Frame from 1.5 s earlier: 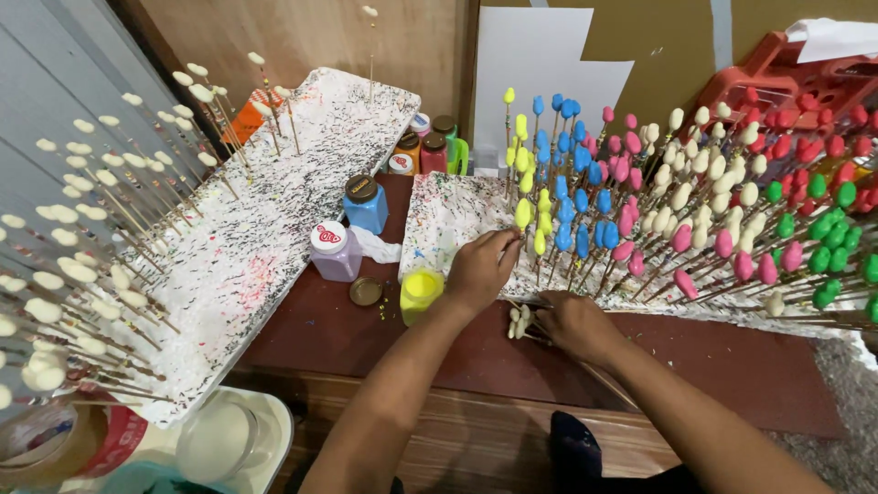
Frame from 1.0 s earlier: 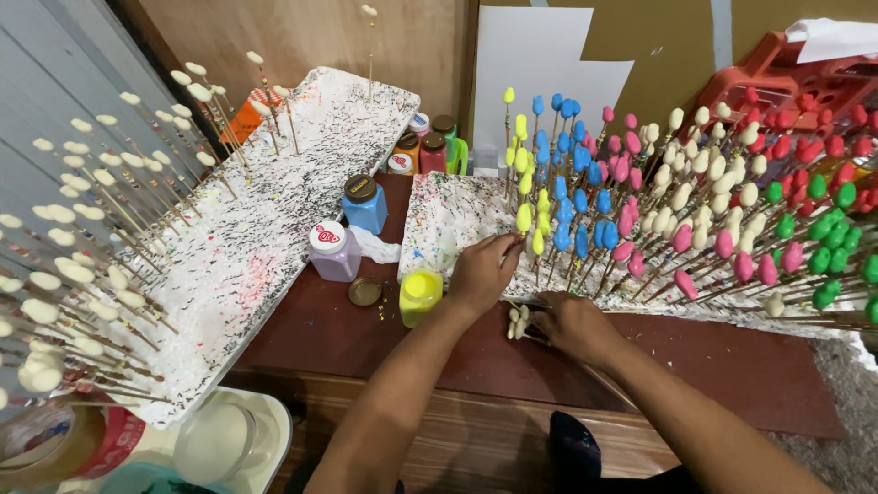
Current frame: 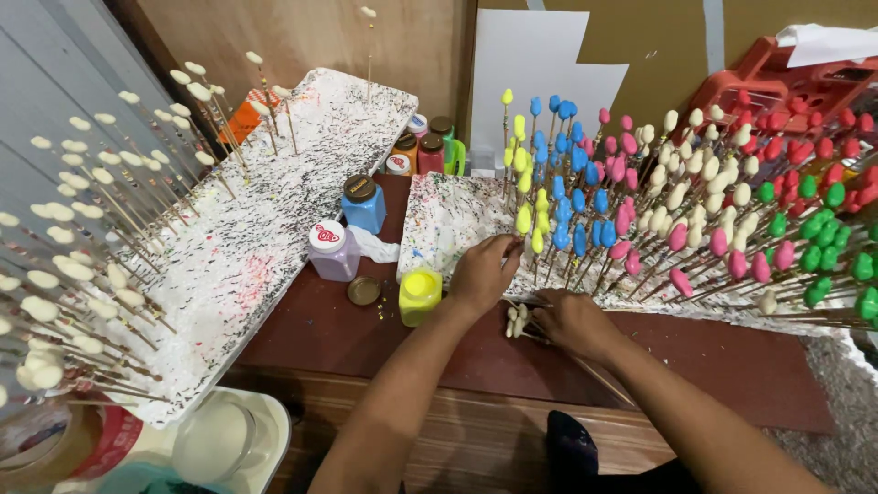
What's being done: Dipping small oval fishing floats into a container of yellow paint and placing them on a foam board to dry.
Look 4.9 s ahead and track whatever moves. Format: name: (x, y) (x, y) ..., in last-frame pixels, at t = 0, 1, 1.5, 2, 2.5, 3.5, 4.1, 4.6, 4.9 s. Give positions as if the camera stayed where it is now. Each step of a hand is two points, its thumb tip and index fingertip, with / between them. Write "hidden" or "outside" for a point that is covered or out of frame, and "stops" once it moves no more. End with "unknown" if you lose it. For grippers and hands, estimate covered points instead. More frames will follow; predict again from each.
open jar of yellow paint: (418, 296) (429, 301) (437, 302) (436, 300) (437, 291) (405, 312) (411, 306) stops
oval float on a stick: hidden hidden hidden (523, 311) (505, 299) (388, 282) (408, 290) stops
left hand: (518, 251)/(518, 242) (447, 273)/(446, 255) (454, 279)/(456, 263) (450, 282)/(450, 265) (457, 288)/(460, 261) (401, 287)/(396, 265) (425, 324)/(401, 255) (411, 318)/(400, 257) (381, 285)/(383, 272)
right hand: (539, 315)/(536, 299) (539, 327)/(538, 319) (535, 319)/(539, 314) (536, 324)/(537, 317) (513, 314)/(510, 304) (474, 275)/(461, 266) (456, 282)/(454, 284) (440, 284)/(448, 296) (438, 284)/(454, 302)

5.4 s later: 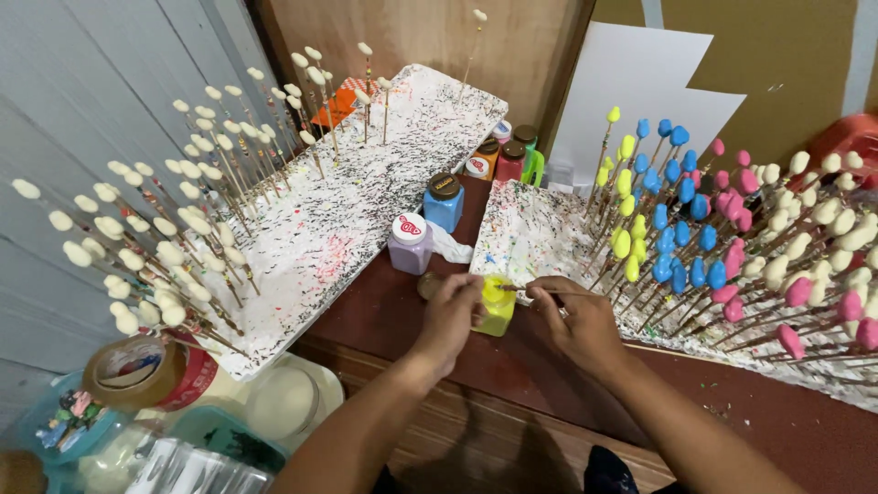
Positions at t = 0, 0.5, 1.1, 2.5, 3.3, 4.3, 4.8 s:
left hand: (478, 283)/(482, 283) (510, 288)/(527, 301) (516, 304)/(531, 306) (503, 315)/(488, 273) stops
right hand: (535, 289)/(535, 300) (554, 314)/(542, 308) (547, 323)/(538, 304) (537, 323)/(518, 301) stops

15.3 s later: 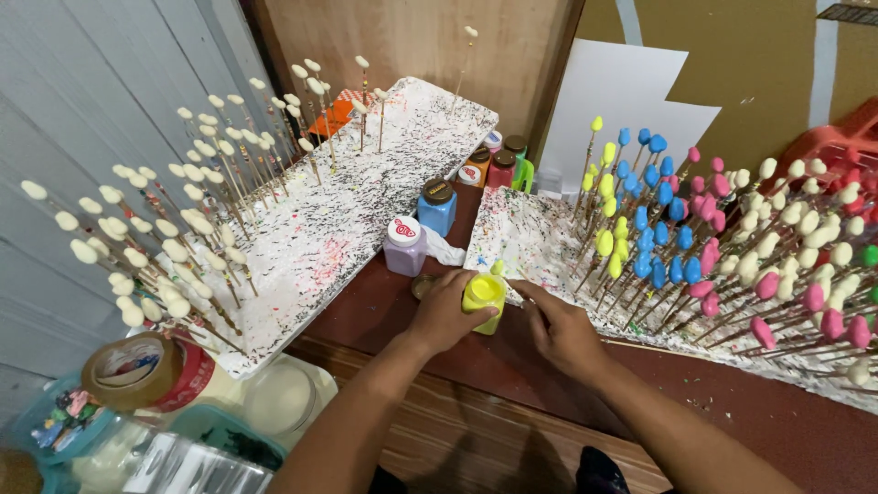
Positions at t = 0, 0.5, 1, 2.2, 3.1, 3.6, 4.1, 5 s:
oval float on a stick: (498, 269) (493, 276) (493, 276) (487, 283) (485, 285) (487, 283) (505, 259) (472, 228)
thin wooden stick with fine tip: (531, 284) (531, 284) (531, 284) (531, 284) (531, 284) hidden hidden (556, 310)
left hand: (494, 314)/(477, 274) (493, 314)/(477, 274) (491, 314)/(478, 273) (492, 312)/(477, 272) (492, 312)/(476, 272) (492, 313)/(475, 271) (510, 288)/(507, 272) (469, 251)/(481, 245)
right hand: (531, 312)/(516, 288) (528, 315)/(511, 293) (530, 316)/(513, 295) (530, 324)/(505, 294) (532, 325)/(510, 298) (530, 318)/(512, 292) (529, 306)/(521, 296) (584, 330)/(583, 325)

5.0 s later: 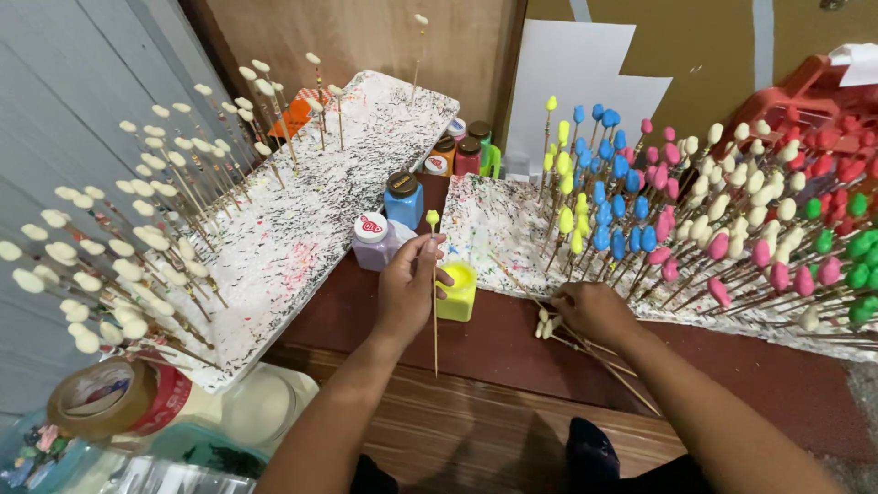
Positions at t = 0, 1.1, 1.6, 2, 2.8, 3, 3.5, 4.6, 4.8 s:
oval float on a stick: (432, 220) (405, 212) (401, 212) (403, 211) (416, 227) (422, 229) (429, 236) (444, 243) (450, 245)
thin wooden stick with fine tip: (528, 292) (511, 269) (504, 263) (495, 271) (489, 274) (490, 273) (489, 275) (513, 252) (529, 240)
left hand: (430, 243)/(443, 236) (403, 238)/(416, 233) (400, 242)/(411, 232) (403, 241)/(410, 224) (409, 244)/(419, 234) (412, 247)/(423, 236) (416, 251)/(428, 238) (423, 256)/(436, 246) (426, 259)/(440, 248)
right hand: (557, 309)/(556, 305) (515, 277)/(501, 270) (508, 261)/(492, 257) (484, 270)/(490, 287) (479, 273)/(479, 287) (479, 276)/(480, 292) (480, 278)/(474, 281) (530, 248)/(515, 244) (544, 240)/(529, 234)

